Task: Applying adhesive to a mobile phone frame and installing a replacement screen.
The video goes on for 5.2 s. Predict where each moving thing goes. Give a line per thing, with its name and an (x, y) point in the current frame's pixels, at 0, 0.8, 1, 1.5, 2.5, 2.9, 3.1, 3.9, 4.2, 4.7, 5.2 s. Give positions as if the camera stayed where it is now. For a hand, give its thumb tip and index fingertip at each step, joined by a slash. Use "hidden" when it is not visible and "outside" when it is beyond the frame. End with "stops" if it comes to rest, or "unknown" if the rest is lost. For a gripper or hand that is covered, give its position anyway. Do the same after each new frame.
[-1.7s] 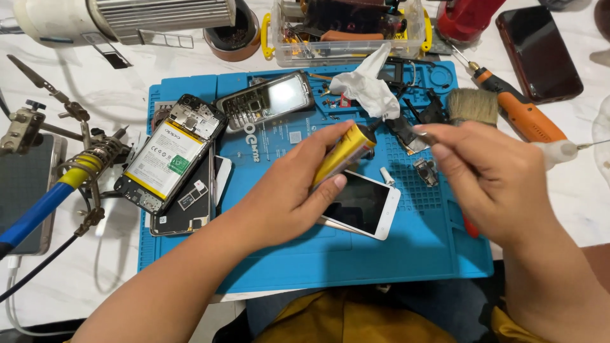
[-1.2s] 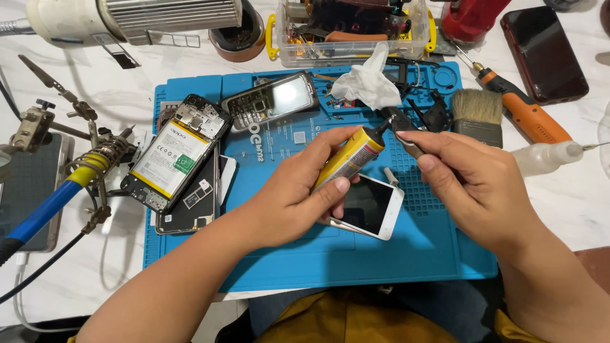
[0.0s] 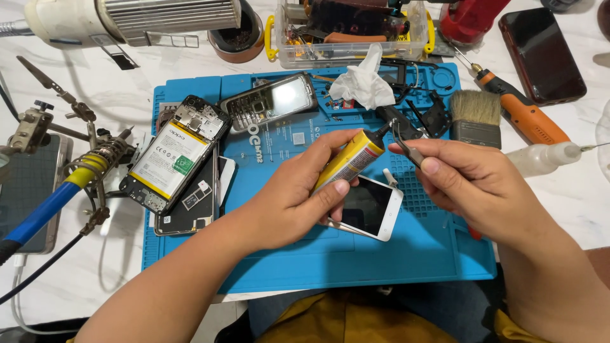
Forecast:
yellow and silver glue tube: (347, 162) (348, 162) (348, 161) (352, 159) (348, 151) (346, 158) (300, 142) (255, 117) (253, 113) (360, 173) (505, 160)
metal tweezers: (414, 154) (415, 154) (414, 153) (409, 145) (442, 122) (418, 144) (392, 176) (389, 137) (381, 136) (395, 138) (395, 138)
left hand: (347, 181)/(363, 137) (348, 181)/(364, 137) (348, 180)/(363, 136) (349, 182)/(364, 135) (345, 181)/(352, 123) (347, 182)/(349, 129) (338, 162)/(323, 138) (289, 119)/(269, 107) (267, 117)/(270, 105) (317, 196)/(345, 146) (343, 235)/(369, 190)
right hand: (425, 165)/(395, 145) (426, 164)/(396, 144) (425, 164)/(397, 142) (420, 159)/(409, 153) (452, 138)/(428, 148) (429, 153)/(400, 163) (404, 178)/(385, 184) (397, 157)/(385, 128) (403, 154)/(389, 129) (408, 227)/(412, 153) (563, 157)/(545, 138)

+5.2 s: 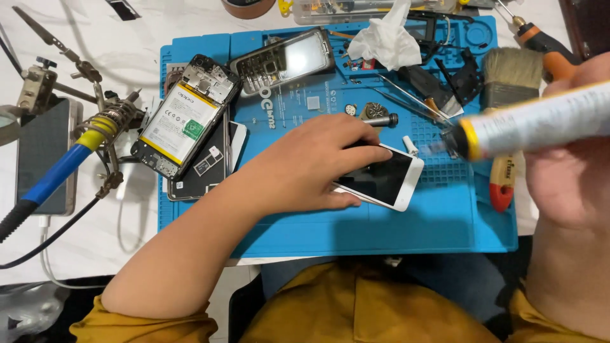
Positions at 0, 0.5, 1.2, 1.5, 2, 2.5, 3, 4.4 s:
yellow and silver glue tube: (543, 121) (546, 142) (501, 149) (404, 148) (306, 121) (326, 160) (330, 157) (342, 163)
white phone with loose screen and gold frame: (367, 173) (368, 170) (366, 179) (366, 179) (339, 186) (340, 185) (345, 183) (348, 186)
left hand: (354, 202)/(384, 155) (356, 200)/(385, 144) (351, 210)/(394, 112) (376, 227)/(388, 125) (324, 152)/(304, 126) (305, 203)/(320, 152) (305, 202)/(324, 149) (325, 206)/(357, 142)
right hand: outside/(596, 95) (541, 142)/(551, 92) (540, 147)/(561, 84) (450, 132)/(486, 56) (382, 222)/(374, 148) (396, 220)/(382, 148) (400, 216)/(392, 146) (398, 215)/(395, 145)

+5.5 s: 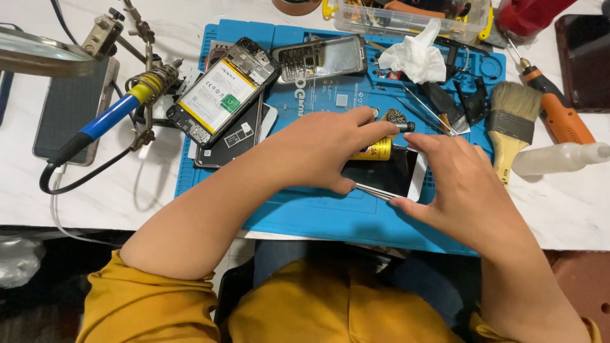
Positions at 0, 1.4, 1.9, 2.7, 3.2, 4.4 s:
yellow and silver glue tube: (372, 150) (321, 92) (218, 168) (181, 144) (235, 69) (301, 74)
white phone with loose screen and gold frame: (376, 171) (353, 174) (346, 167) (331, 169) (338, 172) (353, 159)
left hand: (350, 189)/(394, 130) (315, 117)/(330, 59) (203, 176)/(229, 141) (183, 160)/(171, 134) (214, 80)/(263, 44) (309, 88)/(296, 58)
right hand: (397, 204)/(410, 139) (369, 201)/(391, 132) (372, 200)/(388, 130) (368, 201)/(372, 134) (370, 202)/(376, 135) (376, 197)/(390, 126)

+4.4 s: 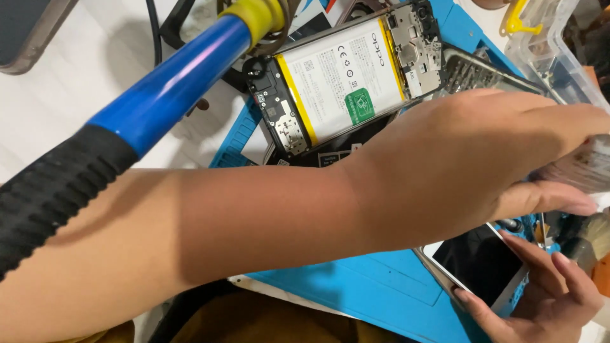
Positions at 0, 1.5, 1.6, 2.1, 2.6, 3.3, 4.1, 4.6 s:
yellow and silver glue tube: (577, 170) (577, 166) (577, 166) (574, 169) (577, 172) (571, 177) (532, 183) (529, 181)
left hand: (580, 204)/(590, 139) (574, 204)/(552, 165) (576, 203)/(555, 166) (574, 206)/(558, 165) (572, 208)/(571, 157) (566, 215)/(570, 161) (537, 196)/(482, 192) (537, 194)/(483, 192)

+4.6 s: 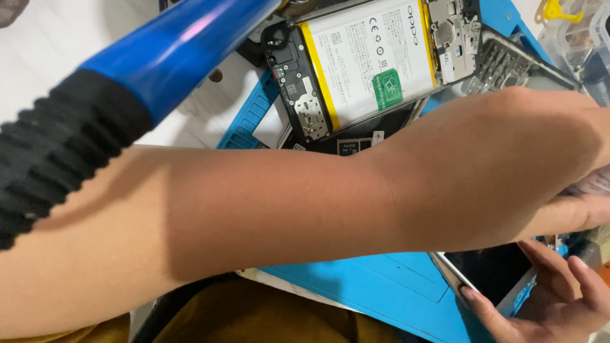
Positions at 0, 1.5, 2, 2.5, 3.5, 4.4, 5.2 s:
yellow and silver glue tube: (593, 183) (592, 192) (590, 197) (587, 199) (589, 181) outside (553, 169)
white phone with loose screen and gold frame: (486, 265) (486, 269) (486, 270) (485, 271) (486, 269) (497, 258) (516, 284)
left hand: (605, 198)/(530, 191) (593, 212)/(545, 190) (588, 215)/(523, 195) (587, 218)/(517, 191) (606, 196)/(563, 184) outside (559, 154)/(567, 132)
right hand: (463, 286)/(573, 253) (464, 286)/(573, 255) (462, 291)/(570, 255) (463, 290)/(571, 254) (465, 288)/(573, 255) (474, 298)/(584, 262) (487, 310)/(595, 274)

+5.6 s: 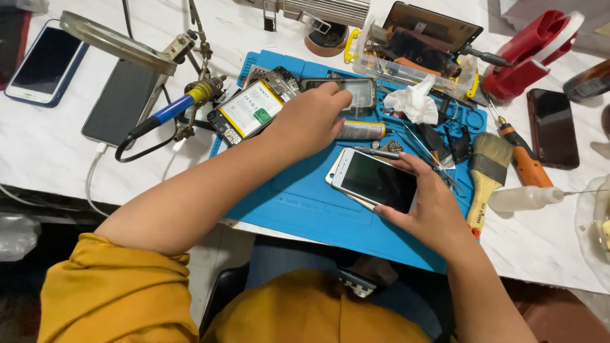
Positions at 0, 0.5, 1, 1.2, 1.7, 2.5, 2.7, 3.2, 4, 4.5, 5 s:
yellow and silver glue tube: (355, 130) (348, 126) (348, 126) (348, 126) (348, 126) (423, 118) (498, 169) (517, 222) (504, 208) stops
white phone with loose screen and gold frame: (377, 181) (377, 184) (380, 186) (381, 185) (380, 185) (379, 184) (378, 183) (376, 183) (384, 179) (394, 177) (395, 180)
left hand: (338, 118)/(345, 105) (351, 190)/(373, 154) (359, 199)/(387, 162) (360, 198)/(391, 158) (359, 201)/(383, 162) (358, 204)/(376, 164) (357, 203)/(375, 164) (357, 205)/(380, 162) (360, 202)/(382, 158) (377, 192)/(390, 157) (378, 193)/(390, 157)
right hand: (381, 208)/(403, 154) (382, 209)/(404, 154) (381, 211)/(403, 154) (382, 210)/(404, 153) (392, 137)/(385, 115) (404, 129)/(407, 102) (485, 176)/(499, 151) (525, 236)/(536, 220) (496, 208)/(497, 204) (486, 207)/(485, 197) (476, 203)/(476, 193)

